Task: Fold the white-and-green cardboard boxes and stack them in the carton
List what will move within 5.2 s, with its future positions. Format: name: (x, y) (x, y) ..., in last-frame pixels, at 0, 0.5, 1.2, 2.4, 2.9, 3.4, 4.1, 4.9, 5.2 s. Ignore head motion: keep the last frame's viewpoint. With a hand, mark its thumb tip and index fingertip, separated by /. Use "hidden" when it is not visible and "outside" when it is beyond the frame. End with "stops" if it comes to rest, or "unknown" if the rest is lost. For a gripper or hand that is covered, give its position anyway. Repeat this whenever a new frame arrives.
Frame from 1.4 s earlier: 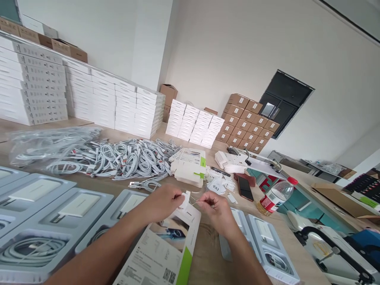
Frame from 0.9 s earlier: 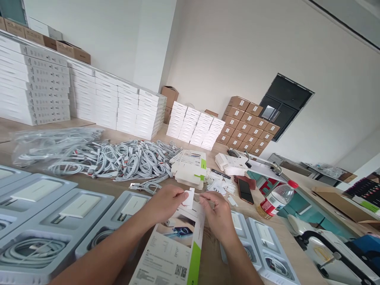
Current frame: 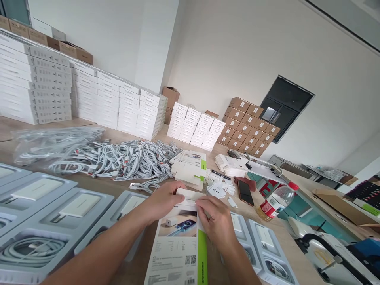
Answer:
white-and-green cardboard box: (178, 241) (178, 240) (183, 235) (191, 234) (182, 220) (186, 221) (186, 212) (188, 219) (178, 231)
left hand: (185, 197)/(187, 198) (191, 196)/(190, 198) (193, 198)/(195, 190) (195, 193)/(196, 186) unknown
right hand: (202, 205)/(193, 205) (203, 207)/(193, 208) (206, 201)/(208, 186) (213, 196)/(214, 192) (214, 192)/(220, 184) (218, 192)/(217, 191) (206, 198)/(194, 197) (215, 192)/(209, 188) (214, 192)/(211, 185)

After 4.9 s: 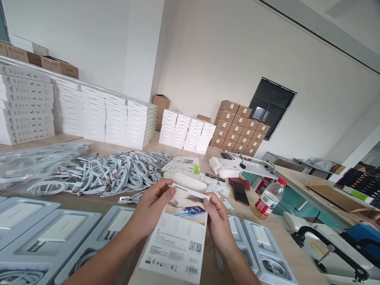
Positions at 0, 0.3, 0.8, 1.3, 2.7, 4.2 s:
white-and-green cardboard box: (179, 230) (169, 243) (166, 244) (165, 247) (164, 249) (168, 235)
left hand: (176, 186)/(179, 185) (181, 195)/(185, 195) (182, 195)/(188, 195) (183, 201)/(188, 200) (182, 200)/(188, 194) (176, 188)/(177, 191)
right hand: (206, 198)/(200, 194) (205, 197)/(203, 191) (199, 203)/(200, 204) (200, 203)/(198, 204) (196, 210)/(197, 215) (202, 201)/(196, 200)

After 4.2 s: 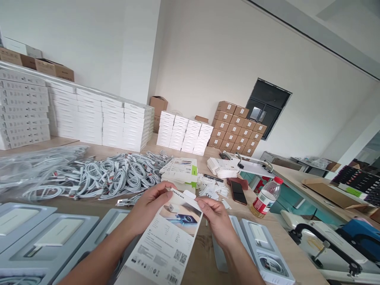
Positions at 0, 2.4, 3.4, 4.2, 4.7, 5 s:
white-and-green cardboard box: (166, 236) (150, 158) (167, 179) (174, 189) (168, 178) (154, 170)
plastic tray with charger and cable: (235, 239) (235, 239) (235, 239) (235, 239) (230, 242) (228, 242)
small white leaflet: (209, 193) (209, 193) (210, 190) (195, 196) hidden hidden
white plastic hang tab: (189, 195) (122, 164) (140, 172) (141, 173) (141, 173) (130, 172)
left hand: (174, 190)/(175, 193) (129, 169)/(130, 167) (150, 179)/(150, 178) (157, 187)/(159, 186) (149, 182)/(151, 177) (141, 179)/(143, 173)

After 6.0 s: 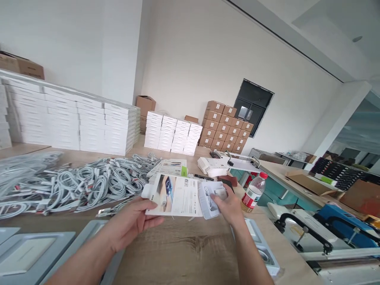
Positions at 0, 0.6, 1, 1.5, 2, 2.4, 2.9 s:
white-and-green cardboard box: (174, 196) (180, 188) (180, 220) (169, 237) (161, 245) (162, 251) (165, 250)
white plastic hang tab: (146, 191) (152, 201) (175, 268) hidden hidden hidden hidden
left hand: (159, 204)/(159, 197) (173, 205)/(172, 188) (170, 198)/(163, 184) (165, 200)/(168, 190) (168, 205)/(175, 197) (170, 213)/(179, 203) (170, 215)/(177, 199)
right hand: (213, 193)/(222, 184) (201, 192)/(213, 178) (201, 198)/(203, 180) (199, 194)/(194, 203) (191, 204)/(191, 205) (187, 208)/(183, 212) (184, 213)/(183, 219)

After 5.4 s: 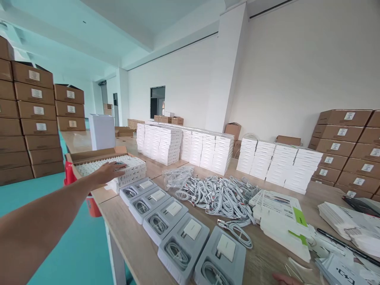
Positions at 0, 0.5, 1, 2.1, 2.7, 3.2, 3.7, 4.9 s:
white-and-green cardboard box: (280, 215) (280, 215) (280, 215) (280, 229) outside outside outside outside
left hand: (128, 171)/(126, 167) (144, 168)/(138, 161) (301, 247)/(305, 230) unknown

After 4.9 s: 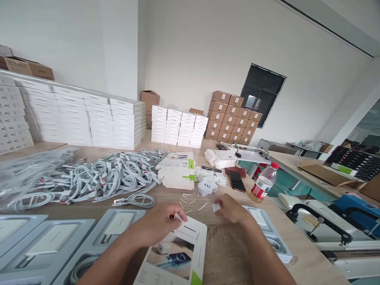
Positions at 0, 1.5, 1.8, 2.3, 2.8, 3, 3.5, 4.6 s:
white-and-green cardboard box: (175, 255) (181, 253) (181, 255) (181, 254) (175, 248) (176, 248) (178, 243) (179, 240)
white plastic hang tab: (216, 207) (186, 216) (186, 215) (185, 216) (183, 208) (185, 209) (191, 201) (190, 204)
left hand: (184, 221)/(185, 224) (186, 217)/(176, 228) (182, 219)/(172, 223) (184, 218)/(172, 224) (179, 208)/(166, 213) (181, 207)/(169, 214) (180, 211)/(183, 195) (183, 207)/(181, 205)
right hand: (219, 214)/(215, 205) (190, 211)/(184, 218) (192, 213)/(187, 219) (191, 213)/(187, 219) (217, 204)/(211, 206) (205, 199)/(201, 198) (199, 200)/(196, 203) (195, 210)/(194, 195)

